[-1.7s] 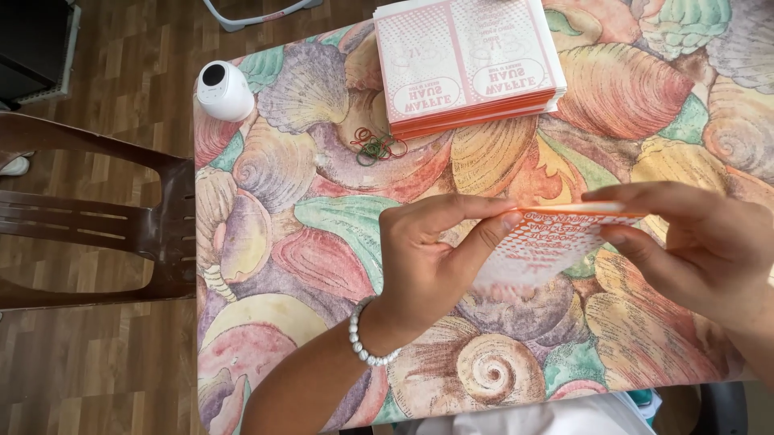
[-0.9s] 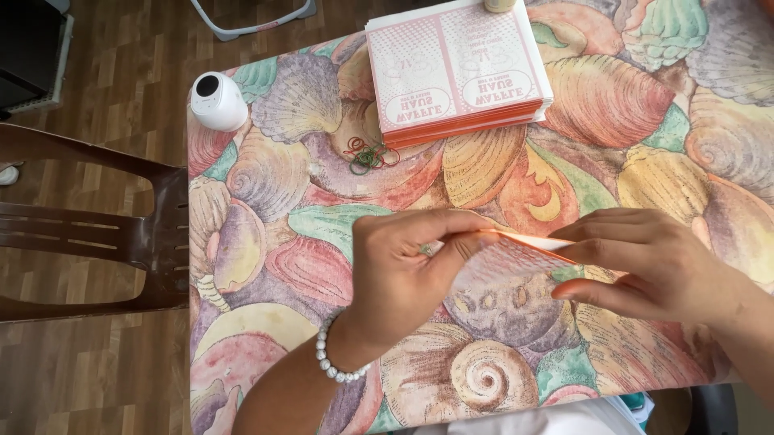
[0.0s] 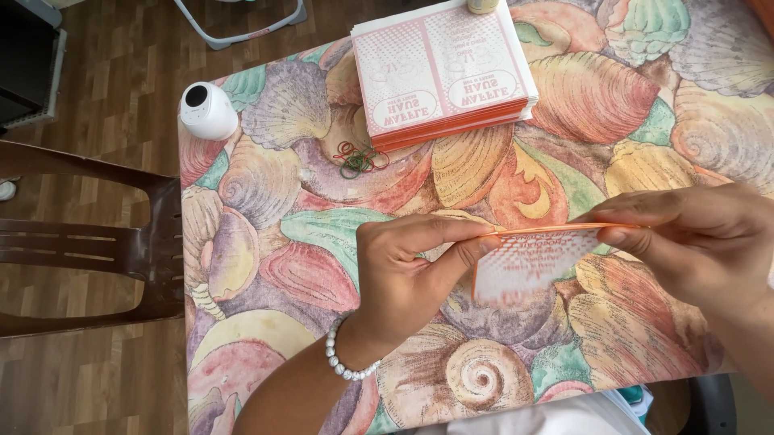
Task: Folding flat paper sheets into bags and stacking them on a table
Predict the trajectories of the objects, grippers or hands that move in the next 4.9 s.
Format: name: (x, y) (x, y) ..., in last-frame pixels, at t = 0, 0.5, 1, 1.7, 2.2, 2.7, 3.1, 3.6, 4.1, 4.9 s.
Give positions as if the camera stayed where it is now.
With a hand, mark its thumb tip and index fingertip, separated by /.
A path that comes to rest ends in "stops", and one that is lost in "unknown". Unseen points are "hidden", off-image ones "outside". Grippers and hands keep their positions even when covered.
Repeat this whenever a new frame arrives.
folded orange and white waffle paper bag: (532, 257) (526, 236) (513, 206) (535, 205) (532, 205) (528, 204) (524, 205) (528, 203) (525, 204) (531, 209)
left hand: (493, 240)/(487, 232) (473, 202)/(463, 176) (457, 192)/(449, 183) (479, 228)/(491, 187) (485, 231)/(486, 189) (487, 234)/(488, 185) (487, 233)/(486, 185) (490, 235)/(486, 186) (482, 239)/(484, 187) (465, 180)/(473, 162)
right hand: (601, 235)/(609, 219) (526, 187)/(541, 114) (470, 226)/(477, 222) (502, 251)/(506, 243) (552, 251)/(538, 241) (548, 231)/(534, 219) (533, 181)/(529, 180) (570, 260)/(544, 235) (529, 202)/(508, 169) (576, 180)/(547, 171)

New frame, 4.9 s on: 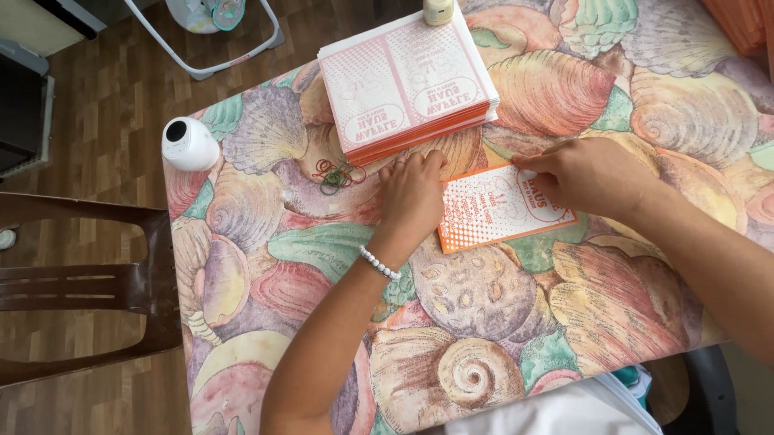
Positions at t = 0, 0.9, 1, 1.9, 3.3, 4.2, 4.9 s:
folded orange and white waffle paper bag: (503, 204) (748, 115) outside hidden hidden hidden (756, 95)
white waffle-print paper sheet: (404, 82) (404, 82) (404, 82) (400, 73) (398, 72) (383, 104) (419, 131)
left hand: (437, 183)/(443, 165) (400, 143)/(383, 115) (389, 145)/(380, 123) (365, 118)/(329, 101) (310, 102)/(297, 96) (312, 115)/(313, 110) (353, 155)/(357, 147)

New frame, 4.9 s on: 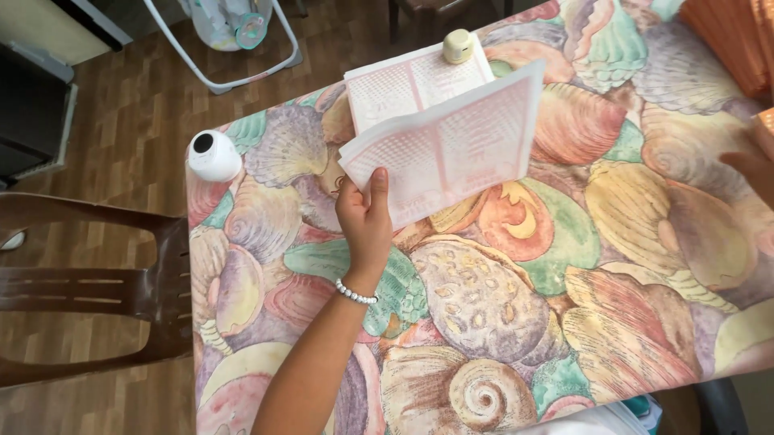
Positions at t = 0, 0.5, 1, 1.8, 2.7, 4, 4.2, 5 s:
folded orange and white waffle paper bag: (767, 130) (719, 90) (675, 54) (660, 54) (650, 69) stops
white waffle-print paper sheet: (443, 151) (440, 149) (443, 155) (457, 151) (449, 186) (473, 160) (469, 159) (467, 161)
left hand: (380, 172)/(382, 164) (383, 174)/(388, 176) (391, 177)/(394, 168) (416, 191)/(417, 171) (416, 194)/(410, 188) (391, 182)/(394, 165) (394, 184)/(388, 158) (397, 188)/(394, 166)

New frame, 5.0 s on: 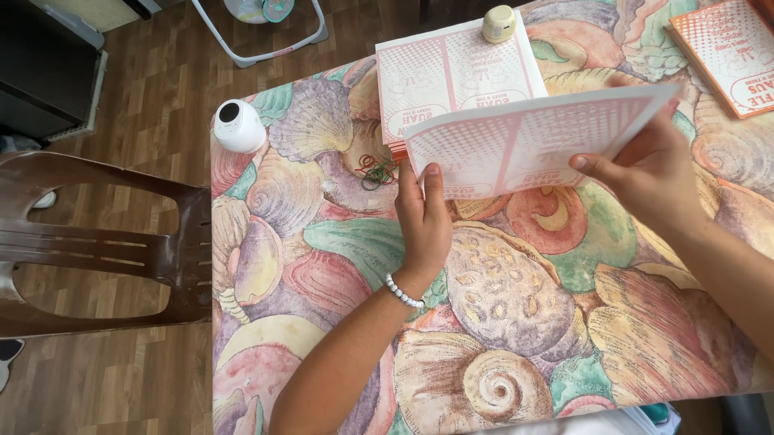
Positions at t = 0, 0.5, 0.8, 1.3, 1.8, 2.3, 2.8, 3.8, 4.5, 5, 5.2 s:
white waffle-print paper sheet: (510, 145) (499, 155) (530, 216) (527, 245) (529, 245) (529, 247) (528, 250) stops
left hand: (432, 169)/(430, 146) (430, 170)/(434, 159) (438, 219)/(447, 215) (443, 199)/(451, 181) (444, 201)/(449, 200) (448, 204)/(457, 203) (452, 207)/(452, 210) (458, 220)/(467, 199) (457, 224)/(471, 198) (460, 224)/(481, 193) (463, 222)/(489, 193)
right hand: (579, 160)/(604, 107) (492, 108)/(504, 106) (514, 139)/(513, 142) (496, 188)/(491, 183) (507, 186)/(502, 186) (508, 196)/(514, 198) (513, 198)/(498, 200) (511, 200)/(492, 201) (563, 197)/(550, 193) (595, 189)/(581, 190) (596, 189)/(591, 197)

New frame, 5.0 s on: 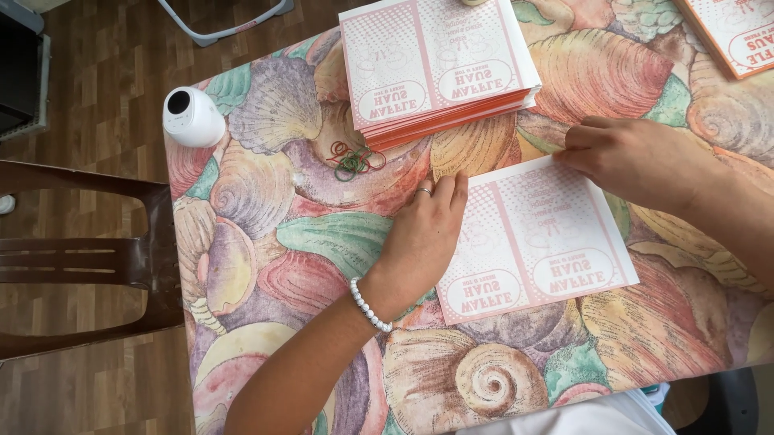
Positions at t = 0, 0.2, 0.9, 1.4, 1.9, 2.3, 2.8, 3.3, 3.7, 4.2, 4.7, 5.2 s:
white waffle-print paper sheet: (513, 238) (514, 238) (513, 236) (514, 237) (513, 237) (515, 237) (524, 232) (532, 148) (511, 176) (531, 250) (509, 245) (514, 245)
left hand: (441, 212)/(462, 177) (444, 210)/(470, 176) (471, 207)/(484, 171) (477, 199)/(504, 164) (479, 198)/(504, 167) (505, 204)/(499, 176) (509, 201)/(499, 187) (465, 175)/(468, 162) (463, 178)/(466, 180) (388, 202)/(396, 193) (443, 239)/(414, 196) (441, 243)/(414, 196)
right hand: (582, 164)/(567, 166) (584, 164)/(578, 172) (589, 163)/(569, 166) (590, 158)/(543, 154) (591, 158)/(537, 156) (599, 161)/(580, 154) (621, 130)/(605, 108) outside (431, 111)/(428, 97) (443, 162)/(439, 161) (422, 185)/(416, 180) (426, 189)/(422, 185)

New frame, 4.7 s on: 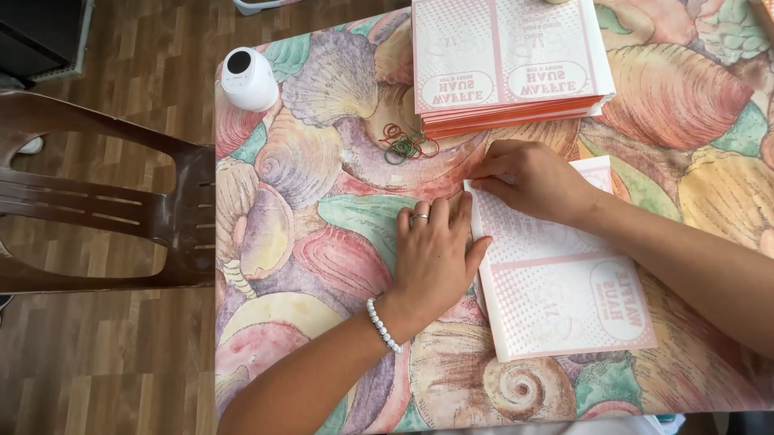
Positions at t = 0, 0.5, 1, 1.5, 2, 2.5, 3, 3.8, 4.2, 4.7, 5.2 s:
left hand: (492, 242)/(468, 195) (489, 245)/(466, 194) (492, 245)/(466, 196) (493, 243)/(466, 194) (493, 243)/(465, 194) (491, 242)/(466, 190) (491, 241)/(466, 191) (493, 243)/(491, 186) (495, 237)/(491, 192) (498, 234)/(504, 189) (503, 225)/(510, 197)
right hand: (474, 185)/(469, 179) (478, 190)/(475, 184) (500, 197)/(502, 198) (510, 198)/(519, 206) (511, 190)/(520, 200) (513, 204)/(500, 195) (513, 205)/(492, 196) (521, 203)/(502, 196) (590, 188)/(554, 183) (590, 189)/(549, 185) (593, 193)/(569, 184)

